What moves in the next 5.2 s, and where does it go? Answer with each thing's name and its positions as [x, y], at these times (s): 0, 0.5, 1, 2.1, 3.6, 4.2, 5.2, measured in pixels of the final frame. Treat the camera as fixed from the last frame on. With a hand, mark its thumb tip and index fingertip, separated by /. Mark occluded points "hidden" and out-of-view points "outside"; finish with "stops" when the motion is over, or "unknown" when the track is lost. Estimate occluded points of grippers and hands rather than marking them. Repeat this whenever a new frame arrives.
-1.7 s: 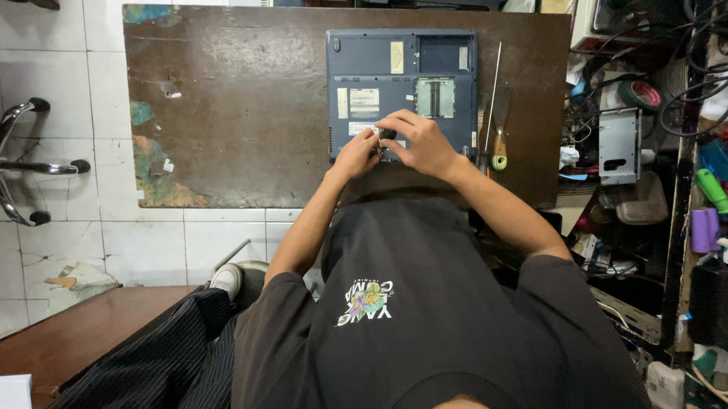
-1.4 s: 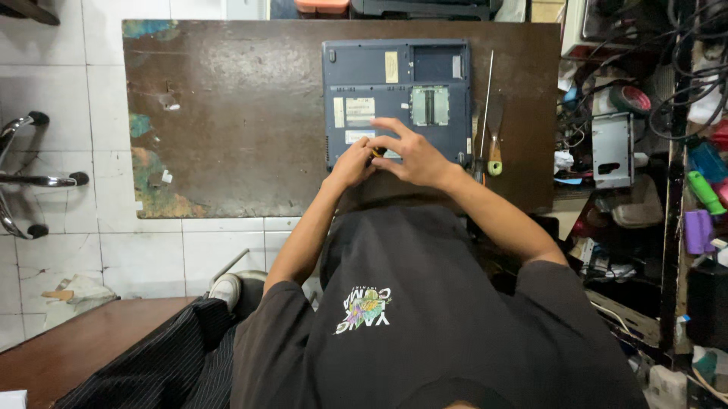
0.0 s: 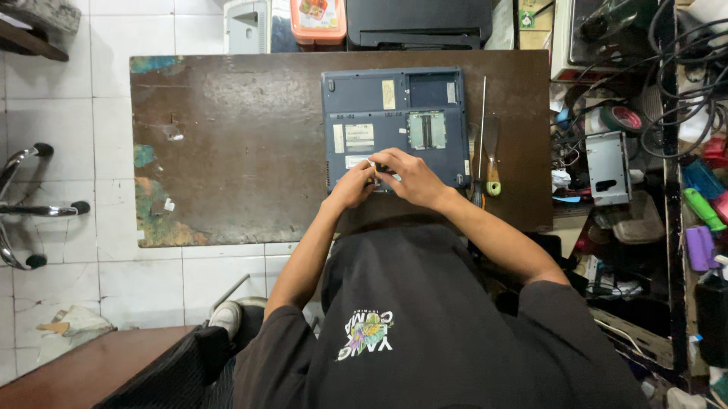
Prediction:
left hand: [376, 187]/[375, 177] [375, 187]/[377, 175] [375, 186]/[375, 176] [375, 186]/[373, 179] [387, 181]/[380, 162] [394, 176]/[396, 157] [380, 186]/[387, 172]
right hand: [379, 174]/[369, 159] [384, 169]/[381, 150] [383, 175]/[376, 158] [385, 178]/[374, 170] [376, 179]/[375, 158] [387, 175]/[381, 146] [388, 181]/[373, 154]

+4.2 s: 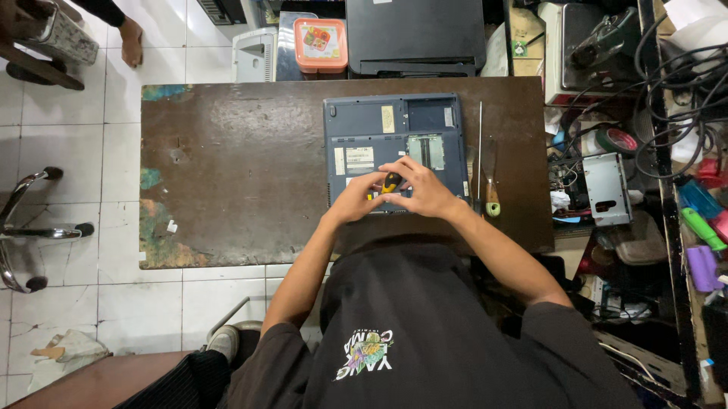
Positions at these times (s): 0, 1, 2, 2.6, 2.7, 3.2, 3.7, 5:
black and yellow screwdriver: [389, 185] [385, 193] [388, 181] [368, 168] [371, 154] [340, 153] stops
left hand: [393, 198]/[395, 179] [379, 207]/[386, 194] [384, 201]/[386, 182] [331, 181]/[327, 167] [333, 182]/[326, 166] [337, 181]/[328, 165] [336, 181]/[328, 171] [335, 181]/[329, 171]
right hand: [386, 197]/[380, 169] [387, 203]/[372, 177] [385, 191]/[385, 165] [364, 174]/[367, 155] [368, 160]/[373, 142] [337, 158]/[335, 141] stops

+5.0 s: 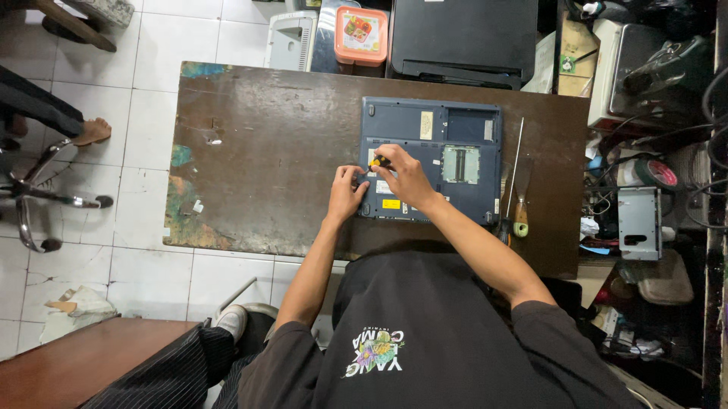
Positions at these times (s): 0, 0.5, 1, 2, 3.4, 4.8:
black and yellow screwdriver: [377, 162] [364, 164] [359, 165] [365, 157] stops
left hand: [367, 184]/[363, 173] [366, 186]/[361, 172] [365, 172]/[364, 156] [371, 169]/[368, 150] stops
right hand: [374, 167]/[375, 152] [361, 171]/[356, 158] [354, 174]/[348, 161] [357, 161]/[362, 149] [356, 159]/[359, 142] [363, 164]/[355, 145]

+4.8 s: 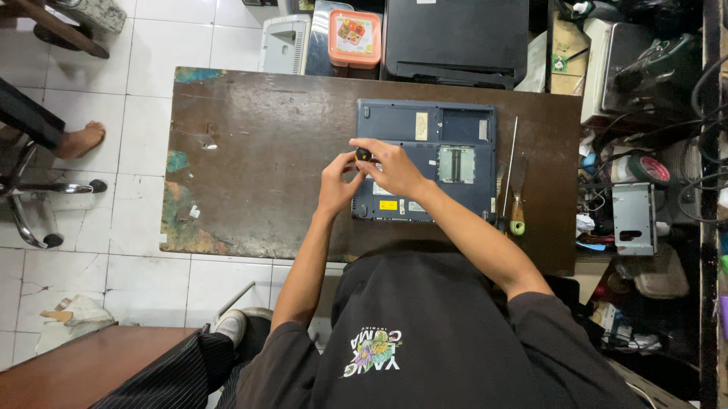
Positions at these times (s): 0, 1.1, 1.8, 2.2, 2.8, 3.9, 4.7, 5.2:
black and yellow screwdriver: [362, 156] [353, 213] [354, 211] hidden hidden hidden hidden hidden
left hand: [367, 169]/[363, 154] [354, 222]/[355, 207] [359, 219]/[359, 210] [359, 217]/[355, 216] [353, 223]/[360, 209] [364, 222]/[359, 208] [361, 214]/[354, 203] [362, 218]/[365, 209]
right hand: [359, 164]/[350, 145] [350, 224]/[343, 210] [347, 223]/[357, 206] [352, 215]/[361, 209] [361, 217]/[352, 203] [355, 214]/[349, 209] [348, 212]/[350, 200] [362, 216]/[351, 212]

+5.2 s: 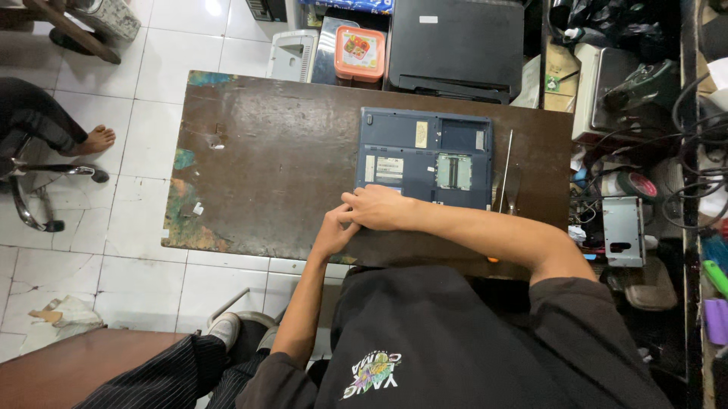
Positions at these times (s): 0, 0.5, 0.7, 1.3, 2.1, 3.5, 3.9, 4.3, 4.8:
left hand: [361, 220]/[364, 211] [359, 216]/[351, 211] [362, 221]/[363, 213] [364, 219]/[360, 210] [363, 221]/[356, 203] [357, 221]/[355, 209] [357, 222]/[355, 209] [358, 221]/[356, 210] [356, 218]/[349, 206]

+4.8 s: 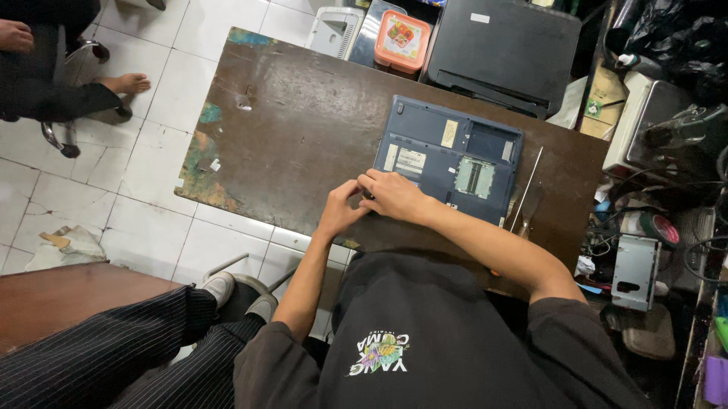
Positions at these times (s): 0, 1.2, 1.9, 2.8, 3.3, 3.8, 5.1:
left hand: [371, 204]/[366, 190] [369, 212]/[367, 197] [378, 210]/[366, 193] [345, 200]/[351, 183] [356, 216]/[360, 205] stops
right hand: [363, 207]/[365, 188] [370, 209]/[367, 208] [357, 213]/[357, 186] [370, 199]/[373, 191] [368, 205]/[372, 197] [367, 204]/[369, 197] [370, 204]/[365, 202]

